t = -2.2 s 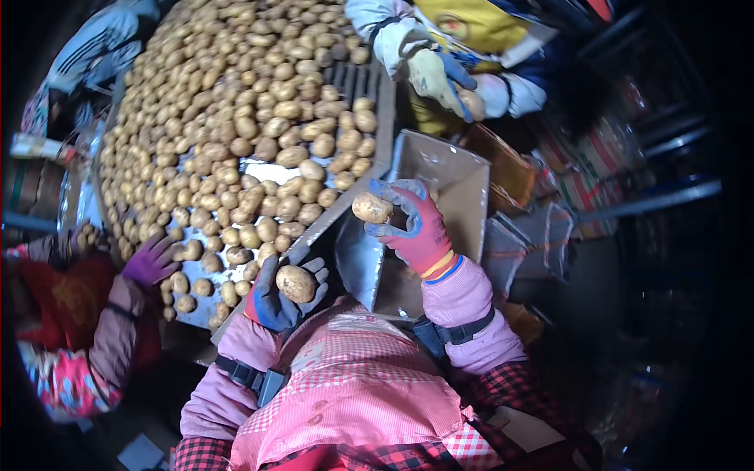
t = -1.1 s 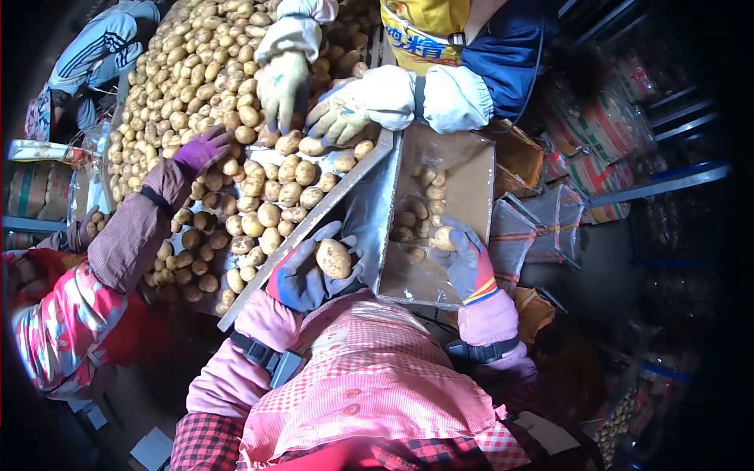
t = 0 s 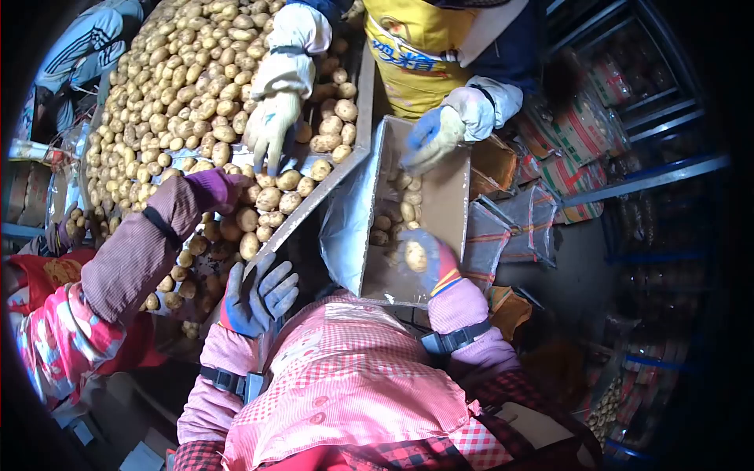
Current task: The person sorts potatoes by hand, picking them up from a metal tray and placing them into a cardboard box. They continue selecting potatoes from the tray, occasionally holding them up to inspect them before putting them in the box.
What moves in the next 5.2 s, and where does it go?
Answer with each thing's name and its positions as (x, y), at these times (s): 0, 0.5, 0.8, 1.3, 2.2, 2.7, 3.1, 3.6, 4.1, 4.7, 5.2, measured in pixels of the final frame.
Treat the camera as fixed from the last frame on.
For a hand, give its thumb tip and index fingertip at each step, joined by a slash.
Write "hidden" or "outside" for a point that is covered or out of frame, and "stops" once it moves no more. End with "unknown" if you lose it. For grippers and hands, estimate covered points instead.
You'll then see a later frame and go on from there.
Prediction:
large speckled potato: (415, 256) (459, 233) (429, 233) hidden hidden hidden hidden hidden hidden hidden hidden
round yellow potato: hidden hidden hidden hidden (212, 227) (240, 281) (298, 263) (479, 244) hidden hidden hidden
pinkish brown potato: hidden hidden hidden hidden (225, 239) (271, 268) (321, 213) hidden hidden hidden hidden
left hand: (235, 263)/(271, 255) (204, 275)/(235, 262) (188, 286)/(216, 271) (181, 328)/(196, 306) (182, 340)/(193, 318) (228, 269)/(245, 252) (272, 241)/(309, 245) (277, 259)/(312, 265) (236, 275)/(264, 269) (200, 352)/(211, 333) (220, 384)/(226, 364)
right hand: (418, 234)/(406, 235) (466, 209)/(456, 210) (430, 209)/(433, 207) (277, 225)/(265, 194) (207, 214)/(209, 227) (274, 219)/(256, 258) (373, 224)/(344, 211) (485, 244)/(472, 239) (440, 227)/(456, 212) (228, 230)/(216, 200) (178, 276)/(161, 258)

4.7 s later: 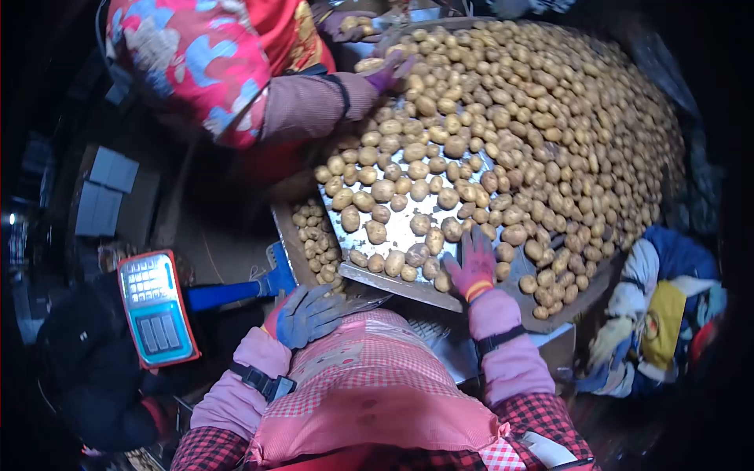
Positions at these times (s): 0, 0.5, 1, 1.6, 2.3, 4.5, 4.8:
left hand: (302, 286)/(330, 288) (263, 310)/(287, 305) (265, 330)/(277, 330) (262, 322)/(278, 320) (330, 295)/(333, 282) (479, 383)/(479, 381) (489, 386)/(486, 381)
right hand: (448, 258)/(470, 230) (371, 216)/(378, 183) (498, 262)/(520, 238) (488, 287)/(514, 269) (490, 286)/(511, 270) (487, 452)/(480, 449) outside

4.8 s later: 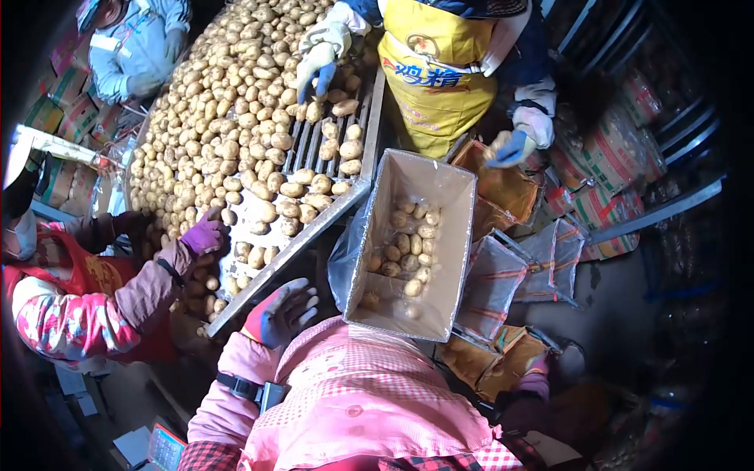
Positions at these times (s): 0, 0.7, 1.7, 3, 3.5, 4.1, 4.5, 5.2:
left hand: (282, 287)/(304, 282) (206, 333)/(224, 320) (195, 325)/(210, 314) (211, 291)/(233, 291) (215, 292)/(236, 294) (215, 292)/(235, 294) (216, 293)/(236, 294) (210, 289)/(233, 292)
right hand: (534, 347)/(536, 347) (346, 299)/(362, 286) (263, 222)/(263, 203) (385, 208)/(385, 200) (270, 240)/(265, 202) (232, 153)/(232, 131) (257, 243)/(244, 218) (246, 177)/(259, 158)

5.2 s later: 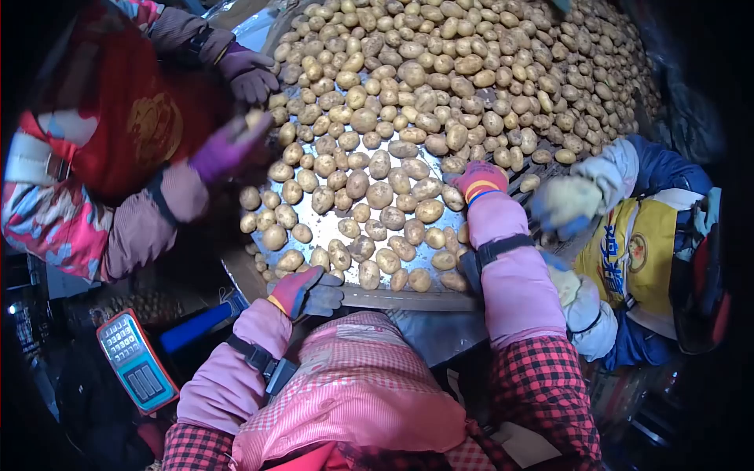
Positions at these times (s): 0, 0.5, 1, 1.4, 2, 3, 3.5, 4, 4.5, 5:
small yellow potato: hidden hidden hidden (335, 312) (321, 327) (410, 359) (435, 375) (516, 440) hidden hidden
oblong tan potato: hidden hidden hidden hidden (481, 238) (528, 443) hidden hidden hidden hidden
left hand: (318, 266)/(337, 283) (317, 280)/(338, 287) (340, 300)/(360, 304) (341, 296)/(360, 304) (325, 318)/(347, 308) (421, 348)/(415, 361) (419, 369)/(417, 362) (357, 310)/(368, 315) (303, 283)/(325, 271) (294, 283)/(312, 291)
right hand: (448, 181)/(471, 172) (447, 226)/(448, 224) (436, 274)/(471, 246) (375, 270)/(377, 250) (463, 246)/(484, 224) (528, 451)/(531, 442) (424, 380)/(433, 368) (513, 438)/(525, 441) (517, 390)/(539, 387) (421, 265)/(455, 237)

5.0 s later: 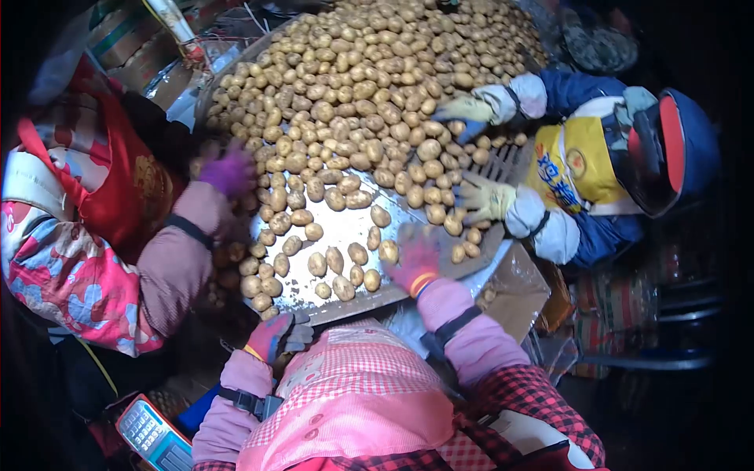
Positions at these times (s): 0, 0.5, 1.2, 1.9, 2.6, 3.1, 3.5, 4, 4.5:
oval tan potato: hidden hidden (414, 211) (498, 299) hidden hidden hidden hidden hidden
left hand: (285, 314)/(303, 318) (282, 307)/(302, 319) (282, 306)/(298, 318) (285, 304)/(302, 316) (283, 305)/(304, 318) (290, 299)/(298, 316) (289, 305)/(298, 317) (320, 315)/(337, 319) (316, 315)/(327, 304)
right hand: (387, 262)/(405, 228) (427, 160)/(430, 146) (416, 197)/(407, 197) (491, 297)/(494, 287) (377, 247)/(399, 216) (387, 262)/(387, 238) (401, 317)/(399, 287) (345, 287)/(350, 250) (476, 252)/(494, 239)

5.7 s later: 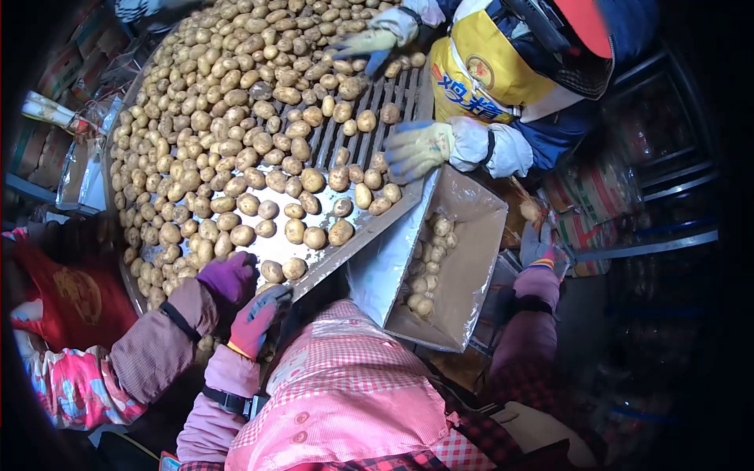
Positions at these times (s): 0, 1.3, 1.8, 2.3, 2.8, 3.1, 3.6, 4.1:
blemished potato: hidden (280, 274) (296, 318) (311, 356) (302, 323) (306, 323) (314, 322) (310, 338)
left hand: (271, 306)/(281, 290) (251, 282)/(286, 293) (272, 313)/(306, 332) (311, 372)/(321, 354) (307, 347)/(289, 309) (317, 349)/(305, 309) (314, 347)/(304, 308) (320, 364)/(309, 316)
right hand: (540, 225)/(529, 218) (297, 295)/(272, 250) (286, 338)/(282, 312) (315, 312)/(319, 321) (291, 341)/(299, 301) (306, 322)/(312, 302) (321, 316)/(314, 310) (314, 327)/(322, 313)

